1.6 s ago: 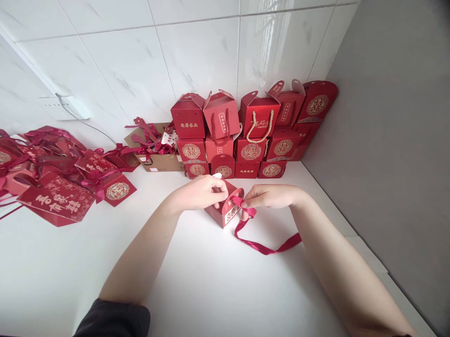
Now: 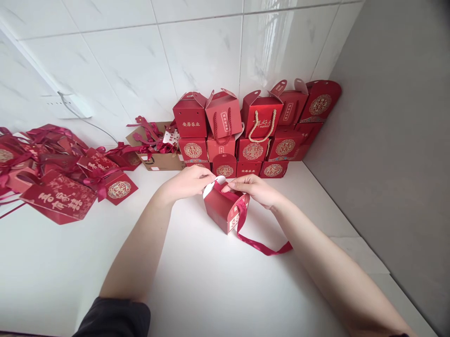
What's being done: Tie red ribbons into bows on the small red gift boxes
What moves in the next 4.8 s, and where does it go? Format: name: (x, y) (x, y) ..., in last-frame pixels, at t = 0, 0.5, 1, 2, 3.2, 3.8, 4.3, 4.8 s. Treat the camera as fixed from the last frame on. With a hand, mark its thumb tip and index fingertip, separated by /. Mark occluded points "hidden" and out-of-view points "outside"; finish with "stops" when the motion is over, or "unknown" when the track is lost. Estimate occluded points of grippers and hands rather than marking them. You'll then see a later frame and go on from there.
red satin ribbon: (242, 234) (242, 234) (241, 234) (229, 192) (228, 192) (232, 198) (224, 194) (220, 197)
left hand: (220, 180)/(219, 186) (219, 179)/(219, 187) (216, 179)/(215, 185) (171, 163)/(171, 163) unknown
right hand: (229, 185)/(221, 190) (230, 181)/(222, 186) (230, 183)/(222, 188) (251, 183)/(251, 191) (242, 191)/(244, 190) (228, 206)/(225, 186) (235, 191)/(232, 186) (226, 201)/(225, 202)

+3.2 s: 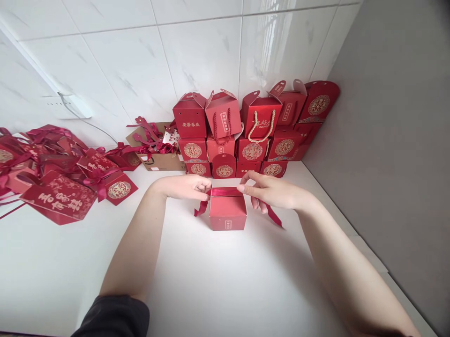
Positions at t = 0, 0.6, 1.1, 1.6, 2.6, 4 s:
small red gift box: (228, 210) (227, 213) (227, 211) (227, 214) (226, 227) (229, 227)
red satin ribbon: (228, 192) (232, 198) (224, 194) (220, 197) (228, 208) (222, 212)
right hand: (241, 191)/(243, 189) (228, 206)/(224, 186) (235, 191)/(231, 185) (226, 201)/(224, 201) (240, 186)/(241, 184) (259, 158)/(262, 144)

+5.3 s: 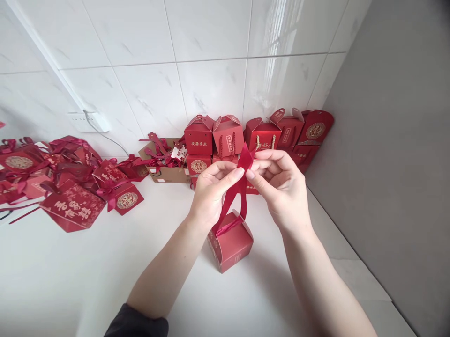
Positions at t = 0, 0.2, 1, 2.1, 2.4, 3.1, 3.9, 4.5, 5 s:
small red gift box: (231, 242) (230, 242) (233, 242) (239, 249) (239, 248) (243, 250) stops
red satin ribbon: (233, 194) (234, 193) (246, 189) (256, 189) (258, 189) (253, 194) (255, 204) (264, 199) (272, 206)
left hand: (241, 169)/(237, 169) (241, 170)/(234, 170) (238, 242)/(248, 201) (238, 250)/(241, 237) (233, 254)/(247, 234) (238, 253)/(235, 241) (237, 256)/(238, 238) (238, 255)/(249, 232) (237, 256)/(239, 235)
right hand: (248, 172)/(257, 158) (251, 169)/(250, 165) (256, 170)/(257, 176) (270, 160)/(273, 167) (270, 160)/(273, 167) (258, 169)/(261, 173) (248, 178)/(252, 185) (266, 168)/(269, 173) (285, 169)/(291, 176)

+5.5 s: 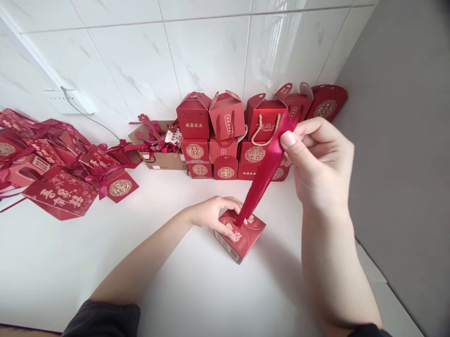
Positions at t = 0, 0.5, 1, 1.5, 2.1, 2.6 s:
small red gift box: (240, 238) (242, 238) (242, 238) (230, 223) (237, 238) (236, 236)
red satin ribbon: (265, 174) (254, 177) (261, 177) (255, 182) (249, 179) (238, 211)
left hand: (236, 244)/(246, 225) (243, 235)/(248, 226) (244, 233)/(246, 224) (232, 217)/(233, 212) (242, 233)/(244, 227) (239, 229)/(241, 225)
right hand: (280, 137)/(283, 146) (263, 142)/(268, 150) (276, 144)/(285, 144) (275, 157)/(296, 130) (260, 147)/(273, 127) (244, 205)/(255, 217)

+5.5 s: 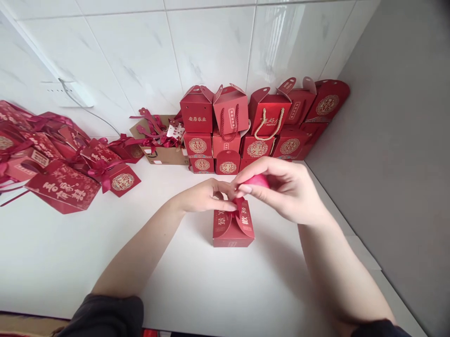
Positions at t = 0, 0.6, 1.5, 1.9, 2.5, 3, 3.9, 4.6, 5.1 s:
red satin ribbon: (247, 190) (258, 163) (240, 160) (240, 155) (245, 163) (250, 168) (248, 166) (249, 179) (257, 163)
right hand: (242, 192)/(238, 188) (281, 124)/(269, 136) (242, 153)/(245, 155) (244, 152)/(249, 156) (278, 135)/(269, 127) (288, 123)/(277, 121) (257, 152)/(266, 145) (249, 179)/(253, 178) (263, 152)/(268, 160)

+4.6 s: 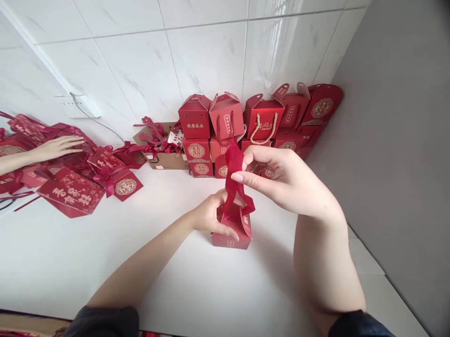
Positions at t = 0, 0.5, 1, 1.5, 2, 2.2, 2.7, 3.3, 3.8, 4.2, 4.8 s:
small red gift box: (232, 229) (235, 225) (238, 221) (241, 230) (242, 232) (241, 232) (241, 234) (241, 233) (241, 233) (241, 234) (240, 220)
red satin ribbon: (236, 183) (242, 167) (242, 164) (242, 170) (243, 171) (241, 170) (236, 208) (241, 208) (243, 207) (242, 209) (224, 209)
left hand: (235, 247)/(246, 208) (235, 213)/(241, 204) (240, 229)/(243, 208) (236, 223)/(243, 225) (242, 228)/(244, 223) (242, 228)/(245, 223) (242, 228)/(244, 225) (244, 230)/(246, 226) (244, 230)/(245, 227) (244, 219)/(247, 228) (241, 218)/(233, 225)
right hand: (234, 183)/(241, 182) (245, 158)/(254, 164) (238, 156)/(249, 163) (241, 160)/(248, 165) (243, 155)/(252, 163) (243, 149)/(247, 156) (241, 201)/(248, 211) (250, 200)/(254, 207) (248, 207)/(248, 210) (246, 210)/(247, 215) (221, 237)/(217, 245)

